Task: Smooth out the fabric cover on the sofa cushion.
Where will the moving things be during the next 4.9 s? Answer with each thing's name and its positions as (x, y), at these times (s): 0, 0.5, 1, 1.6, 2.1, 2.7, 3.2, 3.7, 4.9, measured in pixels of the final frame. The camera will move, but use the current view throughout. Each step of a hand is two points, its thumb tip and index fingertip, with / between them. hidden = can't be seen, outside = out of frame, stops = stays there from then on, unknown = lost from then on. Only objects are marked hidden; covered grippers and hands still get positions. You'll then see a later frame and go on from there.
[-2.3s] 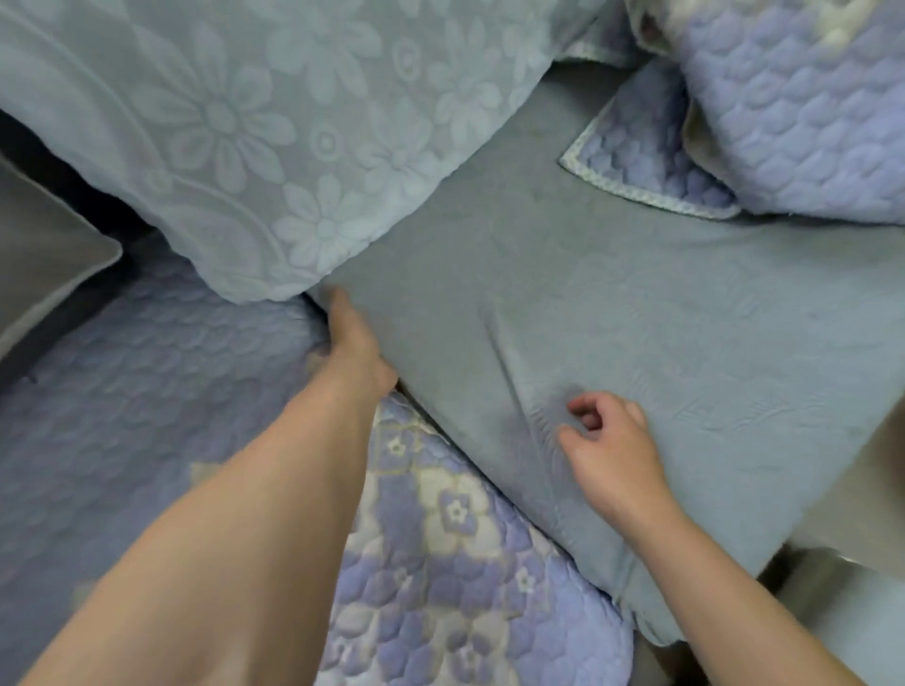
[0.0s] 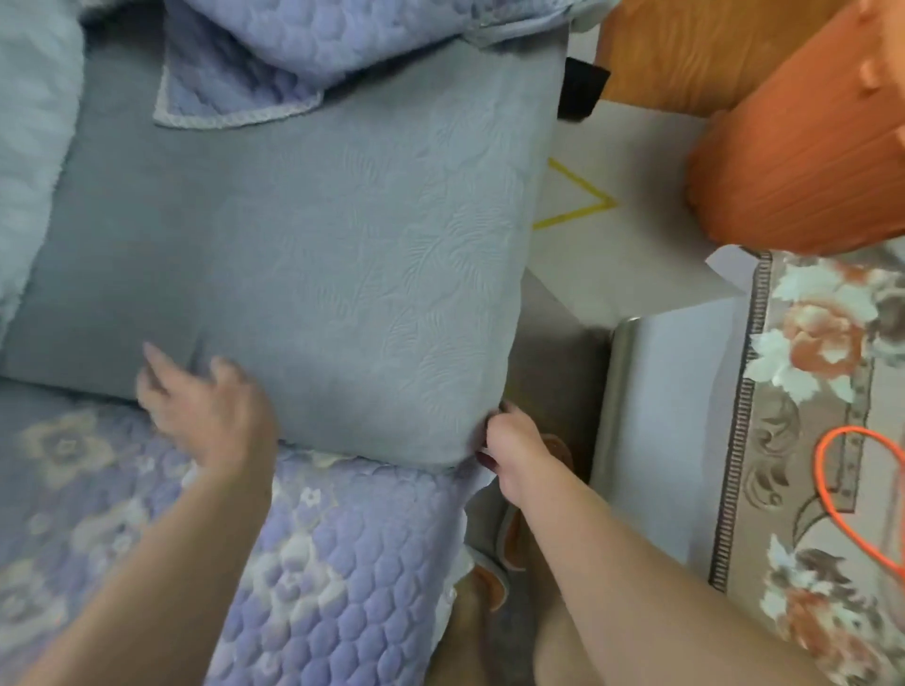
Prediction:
grey fabric seat cover: (311, 255) (382, 215) (350, 233) (319, 232) (252, 275) (74, 72) stops
white floral backrest cloth: (31, 141) (31, 141) (31, 141) (31, 141) (31, 141) (31, 141) (31, 141) (31, 141) outside
left hand: (213, 350)/(162, 339) (470, 282)/(460, 223) (466, 282)/(457, 223) (447, 512)/(442, 448) (181, 382)/(147, 339) (251, 426)/(253, 398) (69, 416)/(110, 419) (208, 149)/(231, 153) outside
right hand: (489, 412)/(482, 396) (539, 434)/(538, 442) (555, 451)/(553, 455) (315, 321)/(309, 283) (432, 452)/(437, 422) (496, 367)/(490, 368) outside outside outside

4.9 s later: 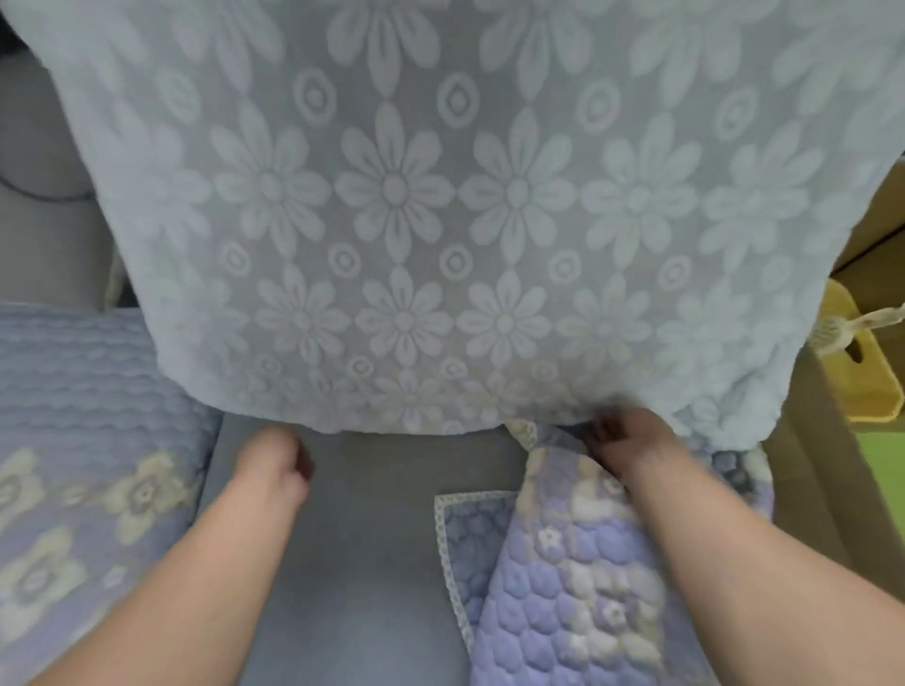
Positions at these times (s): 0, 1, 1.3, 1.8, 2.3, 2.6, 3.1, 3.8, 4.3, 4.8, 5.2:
white floral backrest cloth: (460, 212) (455, 227) (463, 175) outside hidden hidden outside outside outside outside outside
left hand: (286, 434)/(291, 424) (338, 462)/(344, 465) (379, 546)/(378, 550) unknown
right hand: (606, 418)/(601, 404) (532, 403)/(567, 397) (563, 433)/(548, 427) unknown

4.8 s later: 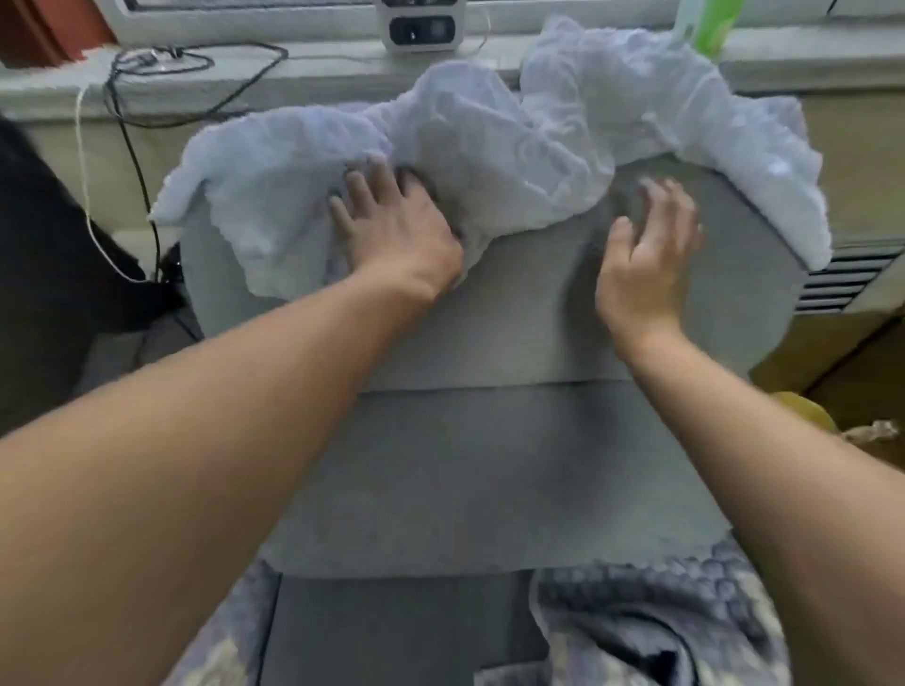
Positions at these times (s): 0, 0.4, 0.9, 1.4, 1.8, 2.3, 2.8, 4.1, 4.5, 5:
white floral backrest cloth: (481, 156) (469, 181) stops
grey back cushion: (502, 481) (502, 481) (481, 485) (478, 492) (463, 485) (459, 484) (523, 580) hidden hidden hidden
left hand: (452, 221)/(401, 169) (364, 580)/(348, 526) (452, 410)/(421, 381) (463, 451)/(420, 436) (457, 426)/(416, 395) (463, 409)/(417, 381) (498, 519)/(467, 459) unknown
right hand: (618, 210)/(636, 179) (596, 545)/(593, 502) (561, 401)/(577, 384) (566, 445)/(590, 419) (707, 416)/(732, 416) (723, 407)/(725, 424) outside/(889, 662) unknown

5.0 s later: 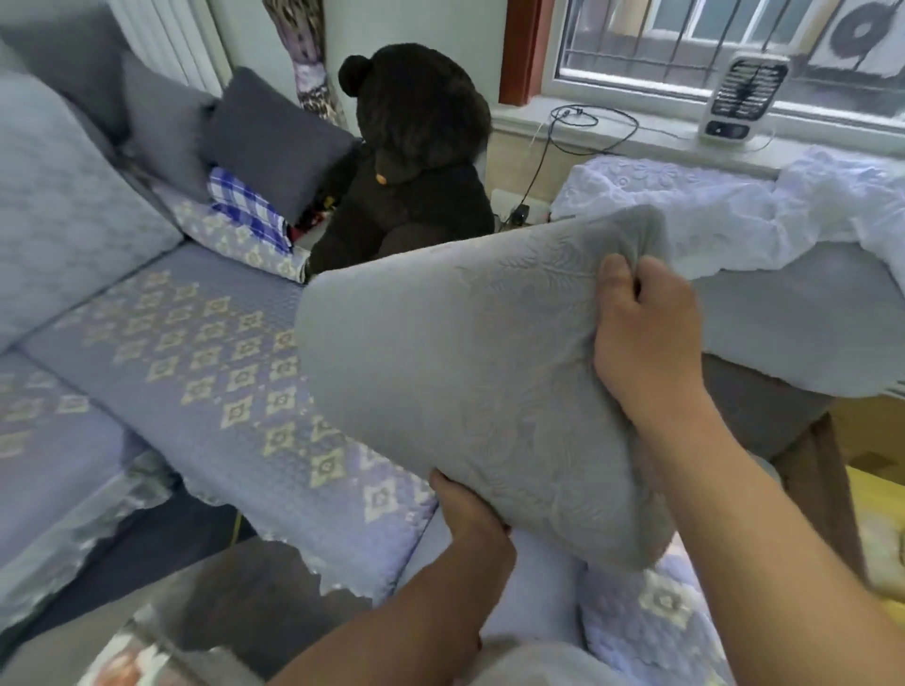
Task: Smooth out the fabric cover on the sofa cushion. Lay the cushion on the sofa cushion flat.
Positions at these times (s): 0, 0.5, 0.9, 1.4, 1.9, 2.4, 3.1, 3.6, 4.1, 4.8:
purple quilted seat mat: (658, 615) (658, 615) (658, 615) (658, 615) (658, 615) (685, 499) (616, 441) (632, 418) (619, 443) (644, 549)
grey back cushion: (495, 375) (272, 317) (339, 380) stops
left hand: (452, 453)/(487, 449) (300, 360)/(292, 348) (385, 374)/(381, 361) (535, 478)/(534, 483) (597, 529)/(581, 530) (557, 480)/(548, 488) (534, 448)/(526, 434) (556, 406)/(555, 404) (560, 435)/(557, 415) (496, 684)/(497, 685)
right hand: (622, 253)/(639, 308) (405, 382)/(405, 382) (508, 428)/(499, 430) (749, 603)/(756, 610) (813, 598)/(802, 591) (700, 525)/(713, 521) (679, 491)/(685, 479) (710, 479)/(718, 482) (651, 475)/(667, 463) outside/(602, 666)

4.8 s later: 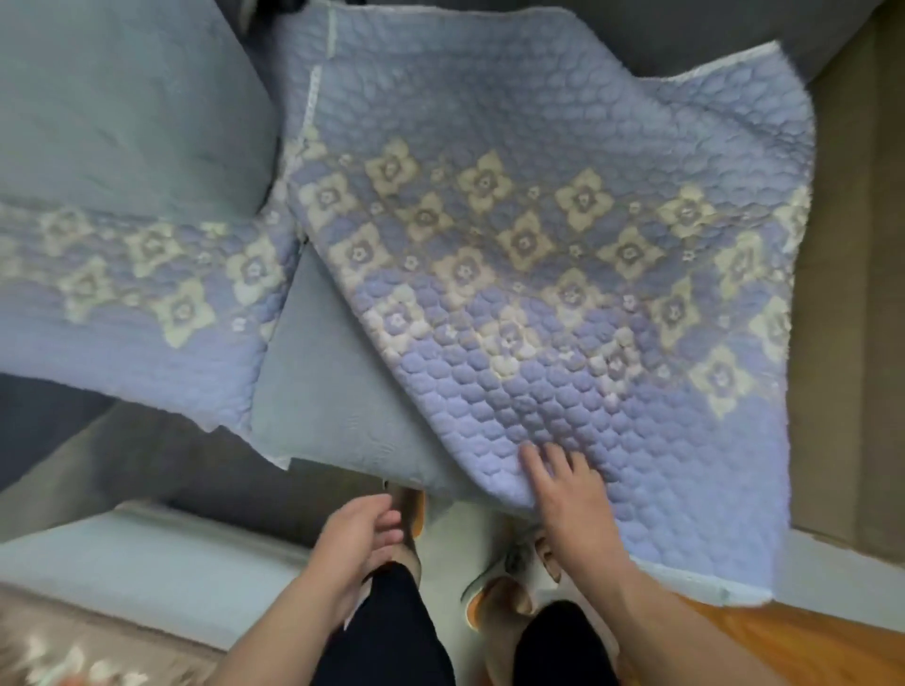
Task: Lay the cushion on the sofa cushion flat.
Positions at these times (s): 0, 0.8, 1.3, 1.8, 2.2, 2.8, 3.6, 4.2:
purple quilted seat mat: (566, 283) (570, 281) (494, 319) (496, 285) (513, 287) (517, 278) (440, 226) (433, 223)
left hand: (380, 502)/(386, 501) (426, 388)/(432, 352) (290, 599)/(263, 584) (415, 468)/(403, 419) (413, 471)/(407, 423) (261, 339)/(246, 337) (287, 265)/(263, 284) (260, 320)/(238, 328)
right hand: (542, 506)/(527, 445) (750, 424)/(766, 461) (706, 619)/(712, 595) (749, 581)/(787, 568) (747, 630)/(745, 627) (445, 213)/(448, 216) (447, 27)/(465, 8) (322, 232)/(320, 215)

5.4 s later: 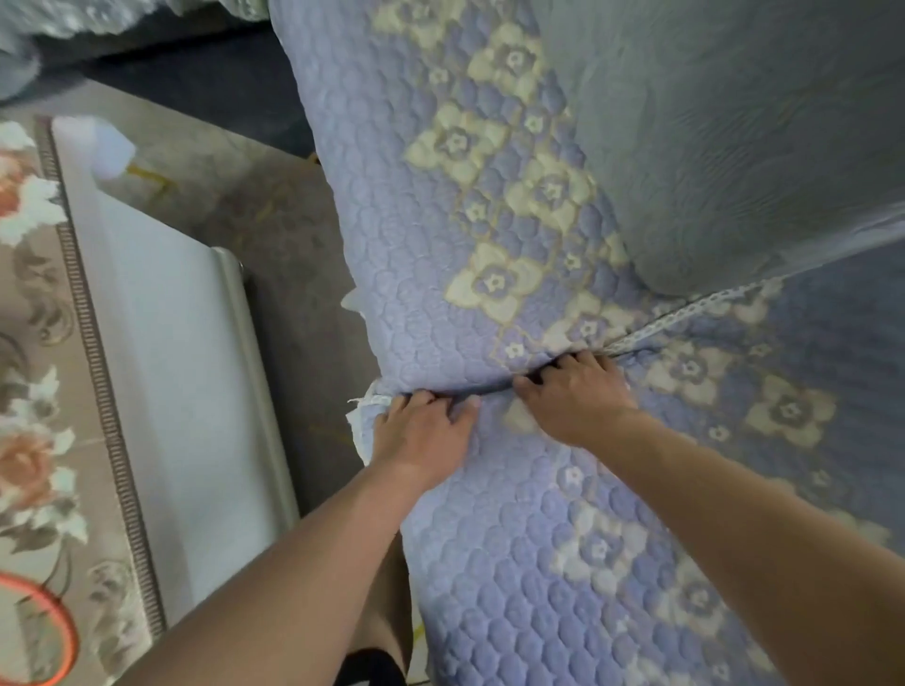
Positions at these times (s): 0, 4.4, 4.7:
purple quilted seat mat: (679, 523) (824, 439) (803, 427)
left hand: (468, 400)/(455, 400) (795, 298)/(768, 303) (819, 296)/(787, 308)
right hand: (521, 382)/(532, 378) (895, 274)/(886, 290) outside

